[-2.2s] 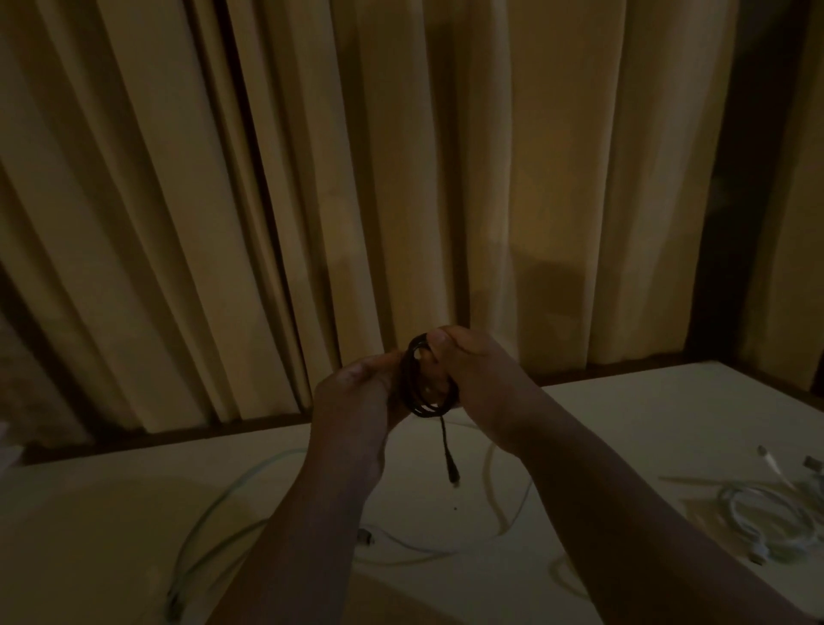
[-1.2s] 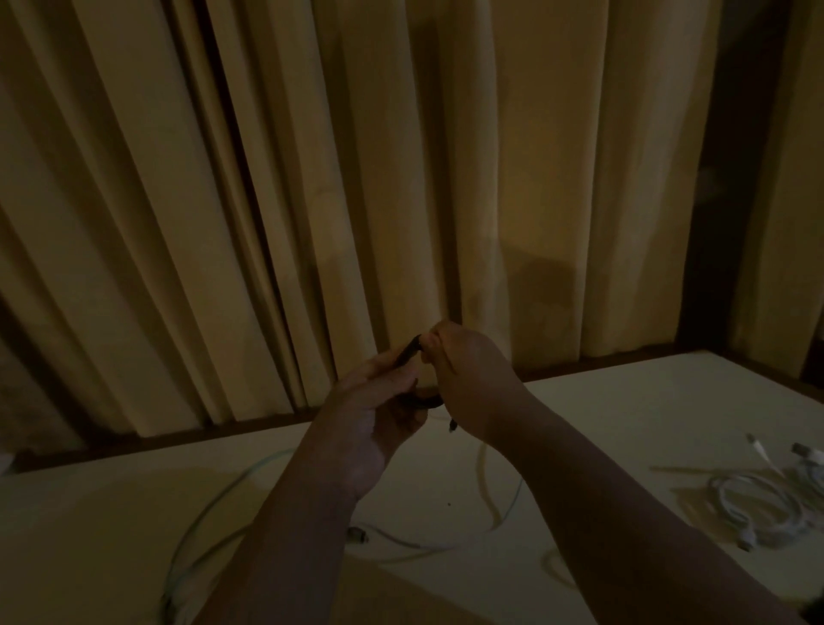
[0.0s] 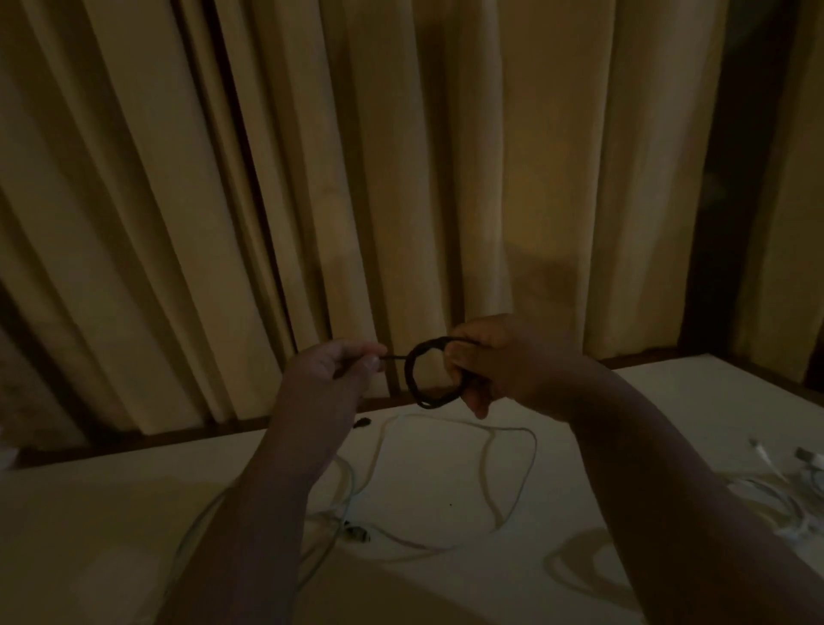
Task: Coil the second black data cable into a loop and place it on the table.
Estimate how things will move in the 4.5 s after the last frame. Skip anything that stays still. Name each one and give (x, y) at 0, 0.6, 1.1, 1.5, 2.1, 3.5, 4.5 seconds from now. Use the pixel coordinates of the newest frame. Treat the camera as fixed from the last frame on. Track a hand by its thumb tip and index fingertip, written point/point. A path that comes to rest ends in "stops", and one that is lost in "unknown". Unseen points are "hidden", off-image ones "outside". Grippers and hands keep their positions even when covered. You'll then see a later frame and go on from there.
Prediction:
black data cable: (435, 372) (409, 356) (411, 349) (415, 350) (410, 356) (420, 373) (413, 324)
left hand: (369, 355)/(386, 351) (391, 367)/(405, 361) (395, 355)/(401, 348) (397, 361)/(413, 351) (412, 366)/(410, 345) (371, 356)/(386, 342) (373, 348)/(376, 347)
right hand: (448, 347)/(452, 377) (427, 333)/(419, 364) (422, 333)/(414, 358) (430, 334)/(421, 349) (426, 334)/(423, 348) (438, 371)/(447, 384) (429, 322)/(424, 335)

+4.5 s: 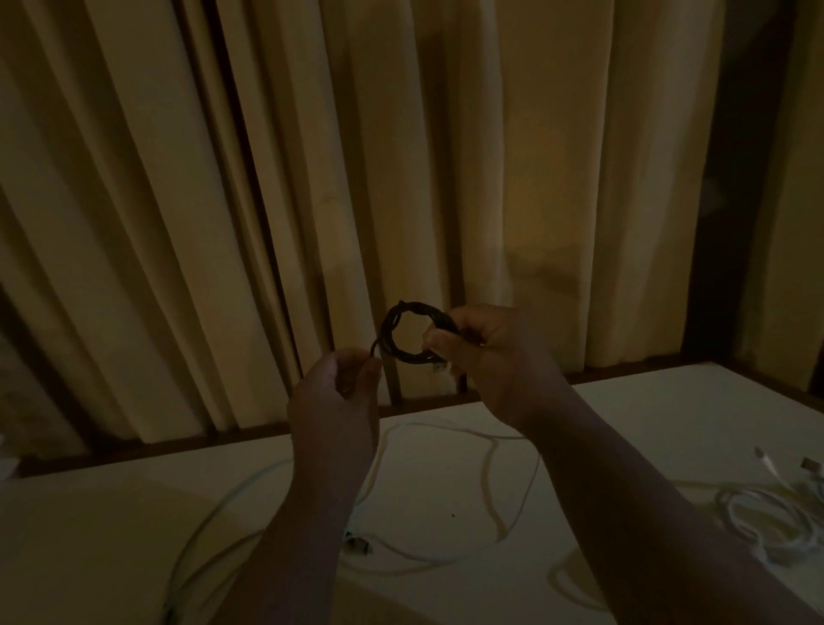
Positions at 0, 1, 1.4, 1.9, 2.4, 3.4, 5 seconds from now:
black data cable: (416, 334) (389, 363) (388, 373) (406, 352) (412, 370) (490, 400) (809, 416)
left hand: (375, 358)/(378, 356) (352, 347)/(378, 355) (354, 353)/(386, 350) (394, 358)/(391, 343) (391, 380)/(411, 360) (461, 392)/(455, 390) unknown
right hand: (432, 332)/(427, 345) (403, 362)/(401, 379) (401, 383)/(389, 385) (424, 353)/(415, 360) (424, 375)/(422, 383) (512, 397)/(519, 388) outside

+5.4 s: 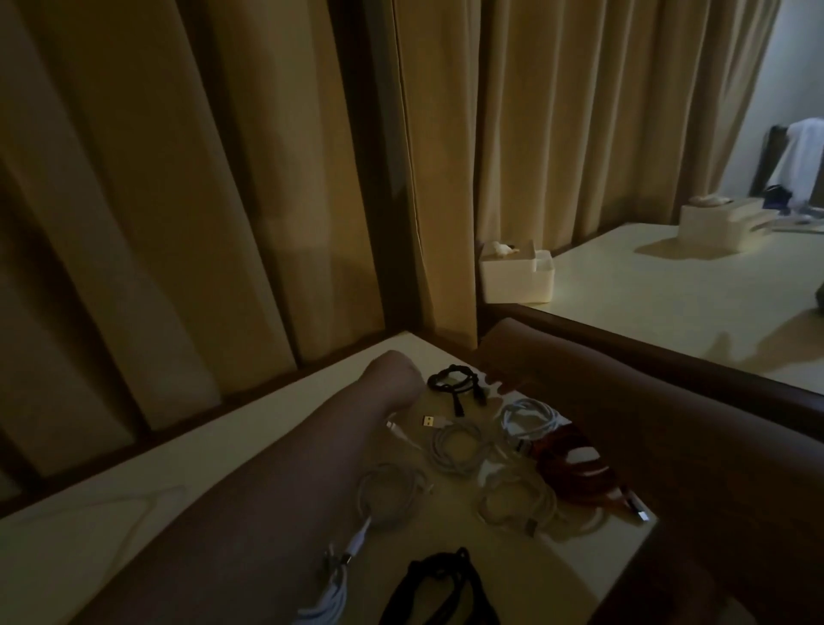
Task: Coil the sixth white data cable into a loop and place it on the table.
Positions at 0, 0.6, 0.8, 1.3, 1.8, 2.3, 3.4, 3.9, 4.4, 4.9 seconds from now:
left hand: (409, 377)/(417, 379) (47, 578)/(110, 568) outside outside outside outside unknown
right hand: (474, 360)/(476, 365) (194, 475)/(207, 490) outside outside (67, 553)/(51, 579) outside outside outside outside outside

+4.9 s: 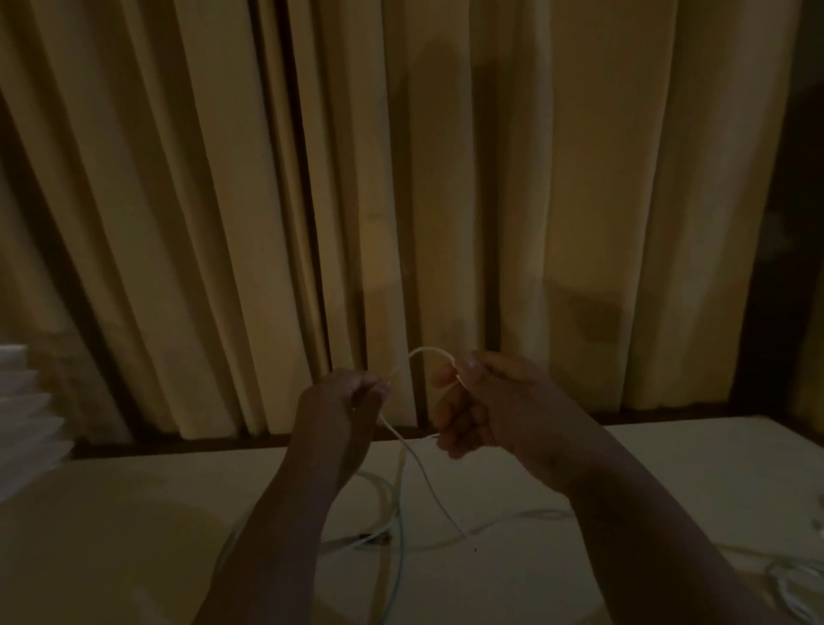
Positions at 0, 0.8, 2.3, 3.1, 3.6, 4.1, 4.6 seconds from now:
white data cable: (415, 387) (494, 418) (448, 423) (493, 402) (482, 428) (451, 419) (482, 367)
left hand: (386, 377)/(391, 388) (477, 414)/(498, 439) (428, 378)/(443, 390) (470, 432)/(480, 468) (457, 422)/(461, 454) (401, 365)/(419, 385) (464, 398)/(477, 438)
right hand: (458, 360)/(434, 386) (527, 326)/(506, 318) (458, 436)/(455, 448) (574, 324)/(515, 351) (528, 349)/(504, 389) (477, 353)/(478, 435) (579, 323)/(517, 355)

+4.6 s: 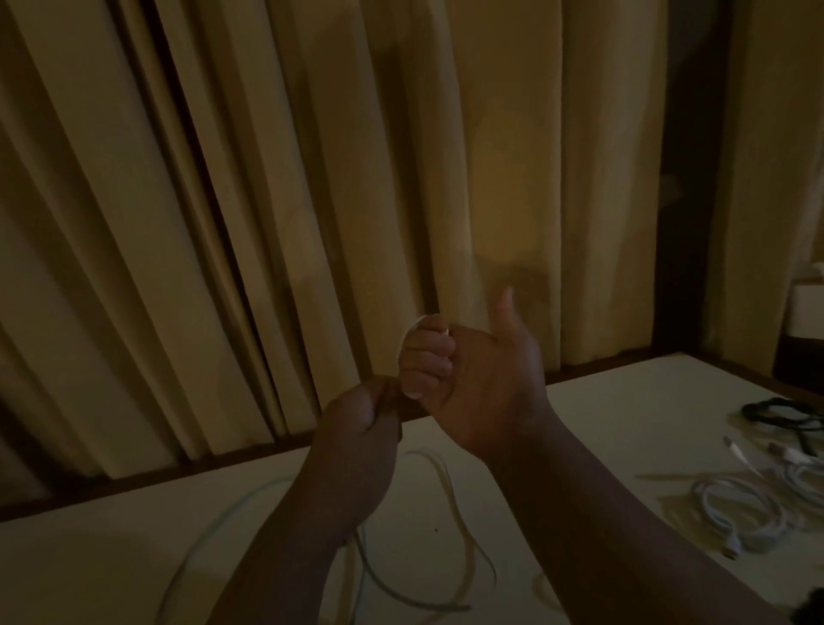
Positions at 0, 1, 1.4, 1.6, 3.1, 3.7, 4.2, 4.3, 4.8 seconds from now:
white data cable: (412, 348) (391, 409) (397, 405) (405, 373) (389, 419) (398, 401) (478, 329) (485, 328) (422, 414)
left hand: (400, 382)/(415, 421) (378, 393)/(380, 423) (374, 379)/(378, 416) (382, 378)/(397, 415) (378, 409)/(387, 435) (378, 364)/(400, 387) (426, 398)/(434, 443) (429, 406)/(436, 444) (365, 386)/(377, 411)
right hand: (502, 290)/(443, 331) (397, 362)/(405, 434) (433, 301)/(432, 386) (471, 294)/(449, 360) (387, 368)/(393, 436) (429, 308)/(433, 386) (548, 278)/(482, 302) (534, 276)/(472, 305) (409, 350)/(416, 431)

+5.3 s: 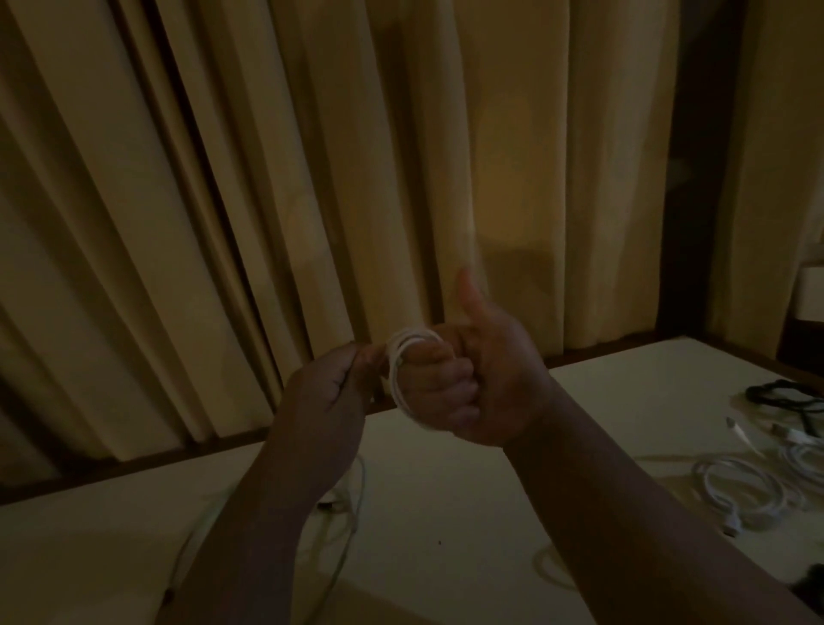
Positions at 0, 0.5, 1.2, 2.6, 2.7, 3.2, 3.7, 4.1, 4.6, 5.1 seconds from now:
white data cable: (409, 367) (480, 309) (418, 416) (386, 382) (389, 378) (394, 370) (401, 378) (393, 376) (407, 380) (405, 384)
left hand: (377, 342)/(400, 372) (433, 387)/(437, 426) (397, 408)/(368, 418) (352, 356)/(363, 349) (354, 357)/(361, 351) (357, 347)/(388, 351) (386, 361)/(401, 344) (401, 371)/(399, 349) (380, 369)/(384, 377) (359, 362)/(375, 375)
right hand: (446, 269)/(441, 349) (548, 256)/(476, 281) (390, 349)/(406, 439) (389, 319)/(396, 372) (396, 312)/(399, 368) (405, 305)/(401, 358) (409, 319)/(408, 366) (403, 321)/(393, 364) (409, 324)/(420, 366) (406, 330)/(416, 368)

